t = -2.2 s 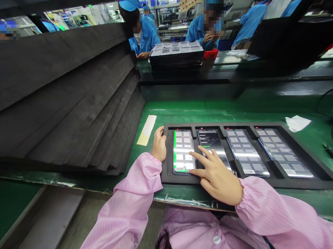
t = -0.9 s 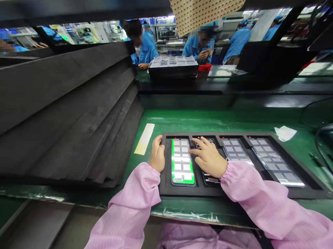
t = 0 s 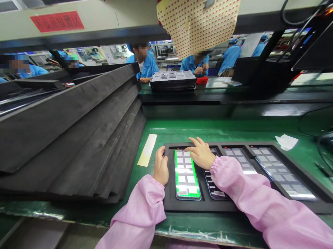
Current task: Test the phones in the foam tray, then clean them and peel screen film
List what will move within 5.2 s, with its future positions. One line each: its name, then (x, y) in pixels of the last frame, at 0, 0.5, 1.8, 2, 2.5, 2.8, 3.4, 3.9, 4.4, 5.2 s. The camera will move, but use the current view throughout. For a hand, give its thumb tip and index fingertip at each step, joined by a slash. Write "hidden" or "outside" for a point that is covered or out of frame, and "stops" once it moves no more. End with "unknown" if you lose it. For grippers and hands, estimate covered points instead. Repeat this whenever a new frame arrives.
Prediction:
left hand: (164, 157)/(164, 147) (165, 157)/(165, 147) (169, 162)/(167, 150) stops

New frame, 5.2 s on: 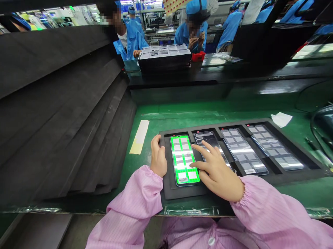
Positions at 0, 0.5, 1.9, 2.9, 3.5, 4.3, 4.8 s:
left hand: (160, 147)/(160, 136) (160, 147)/(160, 136) (160, 147)/(159, 136) (160, 147)/(160, 137) (160, 147)/(160, 136) (162, 142)/(158, 132) (162, 130)/(161, 126)
right hand: (203, 170)/(190, 169) (203, 165)/(191, 164) (186, 159)/(176, 158) (201, 150)/(192, 152) (183, 148)/(175, 145) (269, 148)/(254, 142) outside

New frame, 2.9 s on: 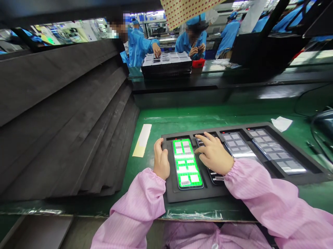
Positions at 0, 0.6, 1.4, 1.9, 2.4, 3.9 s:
black foam tray of four phones: (228, 157) (228, 157) (228, 157) (233, 155) (237, 154) (237, 154)
left hand: (163, 150)/(162, 140) (163, 150)/(162, 139) (164, 145)/(161, 136) (165, 133)/(164, 129) (164, 128)/(164, 128) (162, 128)/(164, 128)
right hand: (203, 153)/(194, 155) (186, 152)/(177, 148) (270, 152)/(255, 146) outside (252, 144)/(238, 140) (270, 174)/(252, 167)

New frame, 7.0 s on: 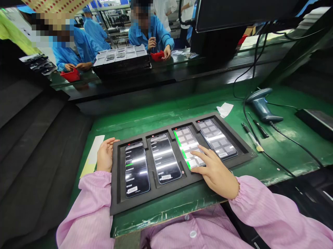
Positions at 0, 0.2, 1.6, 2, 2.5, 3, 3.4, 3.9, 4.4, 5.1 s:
right hand: (204, 168)/(191, 172) (204, 166)/(192, 170) (219, 160)/(206, 162) (211, 149)/(199, 150) (201, 135)/(191, 136) (195, 130)/(186, 129) (192, 130)/(183, 130) (185, 133)/(176, 133) (185, 134)/(175, 133) (187, 137)/(177, 137)

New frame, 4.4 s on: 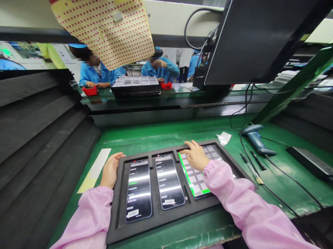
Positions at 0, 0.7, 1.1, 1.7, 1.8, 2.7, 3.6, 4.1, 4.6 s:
right hand: (190, 156)/(180, 155) (191, 160)/(182, 159) (196, 160)/(185, 159) (200, 157)/(191, 156) (197, 157)/(186, 154) (207, 178)/(193, 176) (215, 192)/(204, 194) (214, 186)/(200, 183) (199, 182)/(187, 178)

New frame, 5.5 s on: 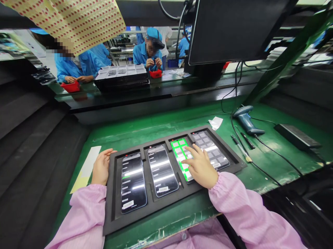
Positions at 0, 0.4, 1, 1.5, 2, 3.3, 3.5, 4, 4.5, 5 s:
left hand: (105, 153)/(111, 151) (105, 153)/(111, 151) (106, 153)/(111, 151) (105, 153)/(111, 151) (106, 154)/(111, 151) (105, 156)/(112, 152) (106, 156)/(112, 152) (106, 156)/(113, 152) (128, 180)/(126, 164) (132, 176)/(133, 180)
right hand: (192, 165)/(182, 165) (206, 158)/(196, 158) (200, 157)/(190, 156) (185, 160)/(175, 155) (203, 151)/(194, 149) (169, 181)/(161, 174) (163, 182)/(157, 175) (132, 197)/(128, 186) (165, 174)/(164, 158) (165, 164)/(165, 170)

